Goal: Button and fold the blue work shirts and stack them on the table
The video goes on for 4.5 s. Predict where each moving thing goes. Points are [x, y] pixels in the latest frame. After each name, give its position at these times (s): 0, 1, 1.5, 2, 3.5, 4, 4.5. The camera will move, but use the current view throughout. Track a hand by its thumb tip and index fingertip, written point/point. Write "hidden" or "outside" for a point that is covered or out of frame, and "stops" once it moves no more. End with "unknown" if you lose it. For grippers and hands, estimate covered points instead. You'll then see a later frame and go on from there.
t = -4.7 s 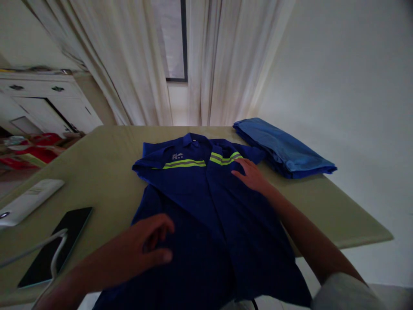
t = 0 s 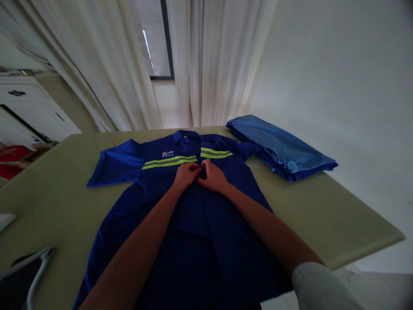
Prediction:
blue work shirt with reflective stripes: [190, 204] [191, 203] [191, 203] [186, 201] [187, 199] [187, 193] [186, 193]
left hand: [200, 169]/[201, 169] [196, 168]/[199, 166] [198, 170]/[202, 167] [200, 169]/[200, 171] [211, 177]/[203, 186] stops
right hand: [198, 177]/[201, 167] [200, 171]/[200, 174] [204, 168]/[203, 169] [196, 200]/[202, 195] [205, 216]/[217, 210] [210, 203]/[210, 204] [207, 199]/[209, 199]

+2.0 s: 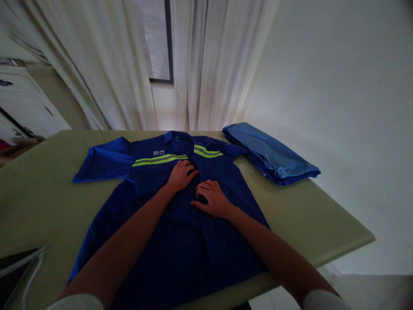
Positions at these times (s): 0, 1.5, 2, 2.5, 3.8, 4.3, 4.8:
blue work shirt with reflective stripes: [181, 202] [183, 200] [183, 194] [182, 194] [182, 191] stops
left hand: [196, 171]/[195, 173] [207, 178]/[198, 187] [205, 182]/[197, 187] [206, 178]/[196, 186] [205, 201]/[203, 204] [207, 225]/[208, 224] [205, 236]/[206, 228]
right hand: [192, 201]/[197, 196] [200, 217]/[211, 211] [205, 204]/[205, 205] [202, 200]/[204, 201] [213, 236]/[222, 222] [213, 224]/[219, 215] [212, 225]/[220, 215]

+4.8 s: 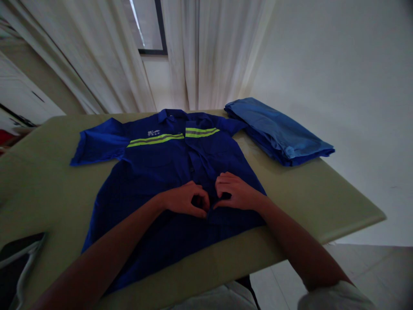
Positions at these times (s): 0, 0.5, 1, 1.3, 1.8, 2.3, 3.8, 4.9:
left hand: [205, 219]/[206, 211] [211, 224]/[206, 212] [201, 223]/[203, 213] [205, 223]/[205, 213] [202, 217]/[203, 213] [204, 209]/[201, 209] stops
right hand: [213, 208]/[221, 199] [212, 209]/[220, 200] [212, 209]/[220, 200] [212, 210]/[220, 200] [212, 210]/[220, 200] [209, 220]/[214, 200] [209, 208]/[210, 204] [208, 208]/[207, 209]

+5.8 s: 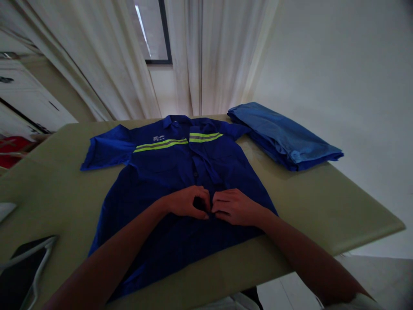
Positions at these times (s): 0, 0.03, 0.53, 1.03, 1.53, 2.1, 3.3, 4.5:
blue work shirt with reflective stripes: [186, 179] [186, 179] [185, 178] [186, 180] [186, 181] [184, 182] [189, 204] [192, 214]
left hand: [208, 220]/[208, 212] [208, 220]/[209, 212] [209, 219]/[207, 214] [208, 217]/[206, 213] [211, 219]/[206, 212] [218, 207]/[219, 203] [224, 280]/[222, 282] [202, 266]/[215, 277]
right hand: [213, 213]/[213, 213] [213, 213]/[213, 213] [213, 214]/[211, 212] [216, 217]/[214, 220] [219, 219]/[217, 222] [244, 186]/[251, 181] [201, 145]/[203, 138] [204, 174]/[202, 168]

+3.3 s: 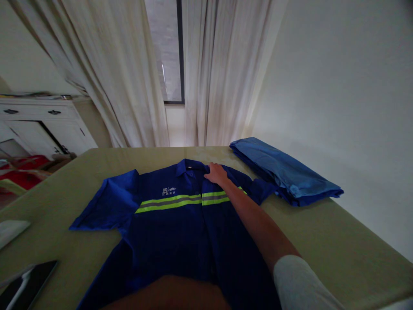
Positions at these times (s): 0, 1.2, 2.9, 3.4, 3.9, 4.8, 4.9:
blue work shirt with reflective stripes: [190, 237] [194, 249] [195, 250] [193, 249] [192, 250] [195, 235] [195, 236]
right hand: [205, 175]/[208, 167] [207, 204]/[205, 197] [210, 207]/[207, 201] [209, 206]/[207, 201] [197, 209]/[206, 199] [205, 192]/[203, 186] [206, 200]/[203, 196]

